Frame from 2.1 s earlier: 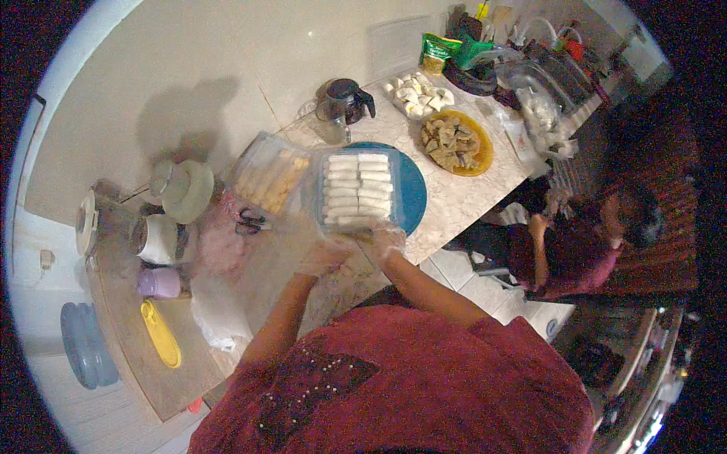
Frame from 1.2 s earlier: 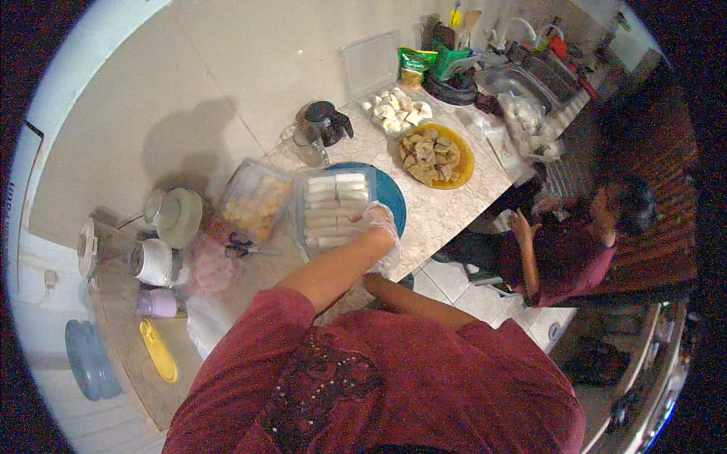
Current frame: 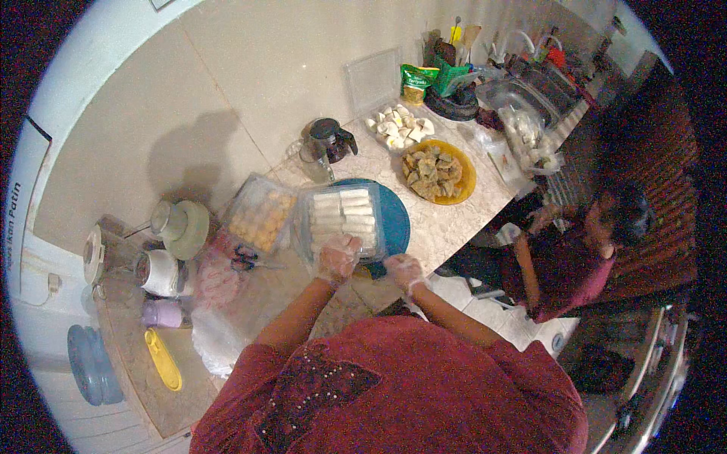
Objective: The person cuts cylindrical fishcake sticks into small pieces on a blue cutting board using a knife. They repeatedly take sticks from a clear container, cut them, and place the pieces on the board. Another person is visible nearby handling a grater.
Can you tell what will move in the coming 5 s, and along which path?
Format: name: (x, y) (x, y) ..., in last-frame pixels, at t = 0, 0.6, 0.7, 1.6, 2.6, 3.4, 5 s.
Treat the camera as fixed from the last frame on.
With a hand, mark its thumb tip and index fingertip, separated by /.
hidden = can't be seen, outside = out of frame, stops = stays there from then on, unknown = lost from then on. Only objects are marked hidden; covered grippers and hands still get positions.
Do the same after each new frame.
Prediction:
left hand: (356, 251)/(357, 244) (356, 246)/(355, 242) (355, 245)/(353, 241) (340, 241)/(339, 236) (330, 230)/(327, 225) (335, 272)/(327, 243) (347, 275)/(331, 243)
right hand: (382, 260)/(385, 262) (374, 234)/(381, 239) (373, 235)/(380, 240) (371, 230)/(375, 224) (373, 231)/(375, 218) (369, 210)/(380, 209) (371, 234)/(365, 245)

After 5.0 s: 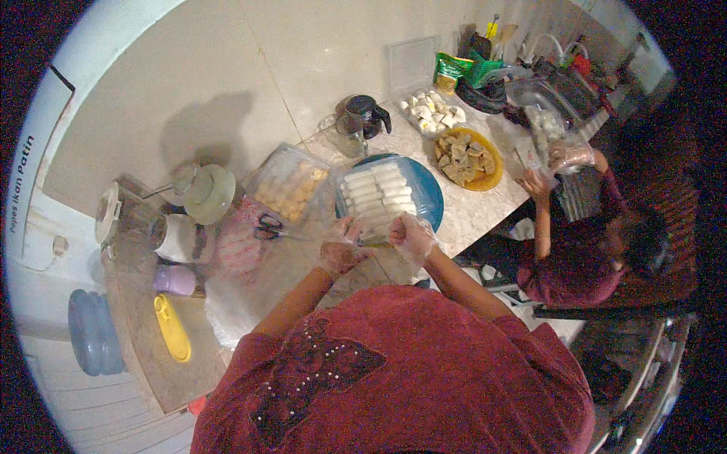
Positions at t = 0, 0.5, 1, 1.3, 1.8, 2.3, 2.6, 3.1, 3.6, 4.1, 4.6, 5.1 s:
clear hinged container of fishcake sticks: (378, 197) (378, 199) (378, 198) (381, 201) (383, 204) (382, 210) (383, 209) (381, 212) (381, 215) (372, 218) (306, 266) (301, 311)
left hand: (373, 251)/(359, 218) (372, 233)/(364, 219) (368, 225)/(364, 222) (361, 225)/(357, 218) (321, 159)/(316, 156) (304, 144)/(299, 141) (304, 158)/(296, 146) (318, 195)/(314, 193) (327, 202)/(318, 194) (313, 195)/(311, 196) (231, 240)/(238, 242) (239, 299)/(235, 294)
right hand: (400, 212)/(392, 223) (389, 219)/(388, 219) (374, 243)/(375, 239) (373, 244)/(376, 243) (384, 250)/(380, 243) (393, 259)/(388, 255) (402, 248)/(399, 236) (421, 211)/(421, 199) (425, 229)/(425, 219) (420, 231)/(417, 224) (370, 273)/(368, 269) (360, 303)/(360, 300)

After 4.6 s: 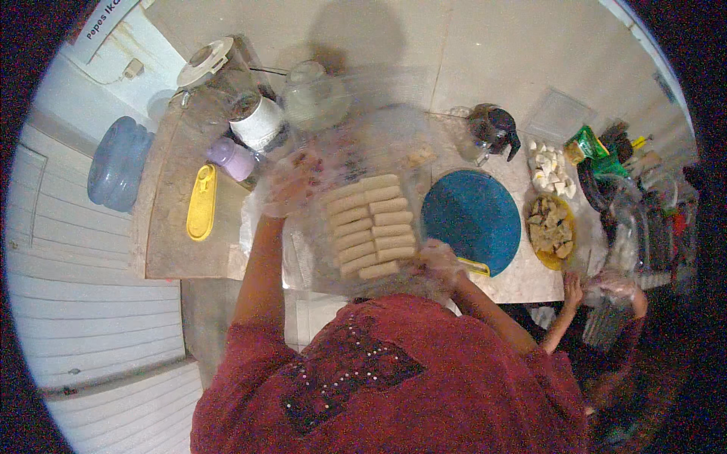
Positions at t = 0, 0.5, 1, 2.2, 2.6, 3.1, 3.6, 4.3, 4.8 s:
clear hinged container of fishcake sticks: (370, 227) (329, 258) (351, 228) stops
white fishcake stick: hidden hidden hidden (362, 194) (360, 193) (348, 193) (340, 193) (347, 176) (461, 216)
left hand: (315, 159)/(319, 164) (283, 212)/(281, 205) (307, 190)/(302, 178) (350, 225)/(343, 210) (351, 223)/(344, 211) (354, 223)/(345, 208) (354, 215)/(352, 206) (362, 204)/(356, 199) (441, 217)/(436, 203)
right hand: (414, 267)/(414, 262) (381, 282)/(382, 279) (395, 242)/(399, 238) (369, 216)/(375, 189) (369, 207)/(373, 185) (347, 201)/(355, 188) (340, 205)/(351, 192) (347, 188)/(349, 185) (462, 223)/(466, 215)

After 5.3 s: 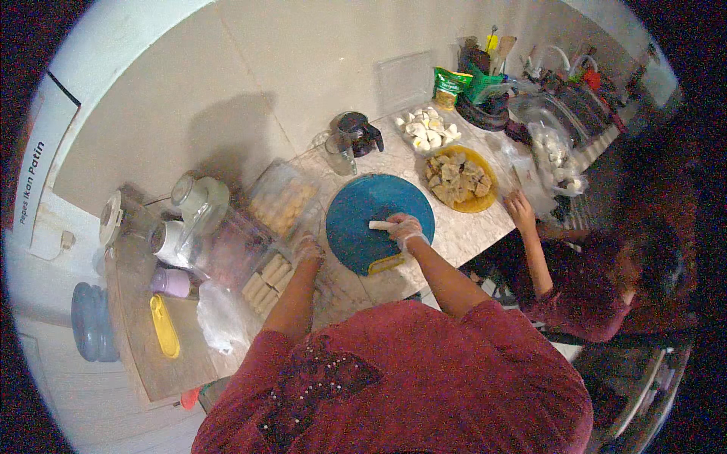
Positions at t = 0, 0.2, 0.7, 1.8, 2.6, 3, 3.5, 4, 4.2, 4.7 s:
left hand: (321, 248)/(307, 235) (320, 254)/(307, 239) (321, 252)/(312, 239) (321, 241)/(315, 229) (369, 250)/(366, 232) stops
right hand: (379, 230)/(387, 224) (392, 224)/(393, 213) (425, 227)/(428, 211) (426, 235)/(424, 223) (393, 240)/(393, 224) (391, 242)/(390, 228) (391, 238)/(391, 227) (385, 228)/(385, 222) (386, 226)/(385, 223) (399, 238)/(401, 232)

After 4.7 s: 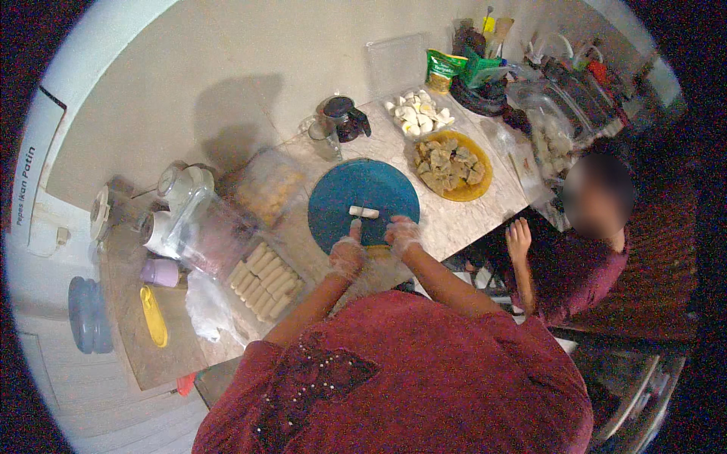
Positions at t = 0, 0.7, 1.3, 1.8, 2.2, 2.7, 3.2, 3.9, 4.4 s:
small kitchen knife: (360, 213) (362, 213) (362, 218) (361, 224) (361, 225) (361, 221) (339, 225) stops
white fishcake stick: (363, 212) (363, 212) (364, 213) (363, 218) (363, 218) (362, 218) (352, 213) (345, 184) (356, 186)
left hand: (355, 243)/(354, 222) (354, 243)/(352, 219) (361, 248)/(357, 225) (361, 255)/(358, 232) (360, 259)/(358, 234) (358, 248)/(357, 229) (338, 253)/(335, 237) (346, 251)/(340, 236) (347, 250)/(341, 239)
right hand: (388, 226)/(391, 219) (385, 225)/(385, 222) (359, 207)/(372, 208) (361, 214)/(369, 213) (357, 213)/(371, 211) (371, 217)/(368, 207) (359, 223)/(346, 207) (349, 189)/(340, 177) (278, 265)/(274, 257)

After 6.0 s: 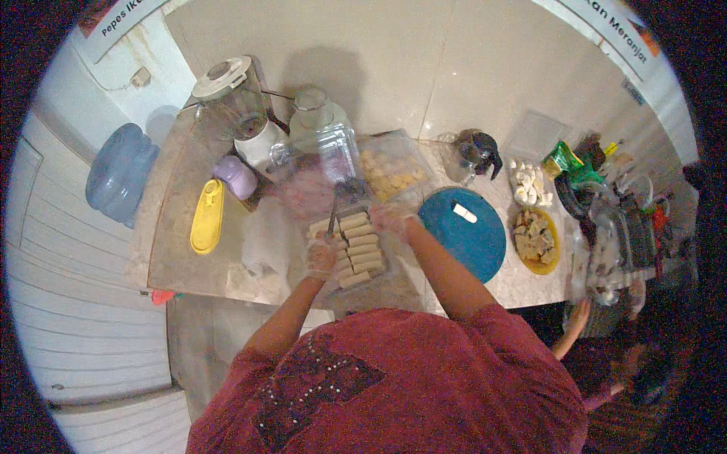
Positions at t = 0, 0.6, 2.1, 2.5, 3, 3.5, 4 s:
small kitchen knife: (332, 221) (331, 222) (329, 226) (331, 224) (332, 222) (400, 255) (411, 243)
pair of white fishcake sticks: hidden hidden (352, 224) (352, 225) (432, 225) (449, 235) (444, 238)
left hand: (339, 242)/(336, 239) (330, 249)/(330, 240) (331, 245)/(327, 232) (332, 241)/(331, 234) (334, 240)/(331, 234) (387, 264)/(386, 257) (394, 261)/(391, 254)
right hand: (371, 214)/(370, 215) (353, 221)/(356, 215) (357, 236)/(358, 221) (345, 236)/(349, 216) (418, 248)/(435, 226) (436, 240)/(448, 234) (441, 237)/(445, 238)

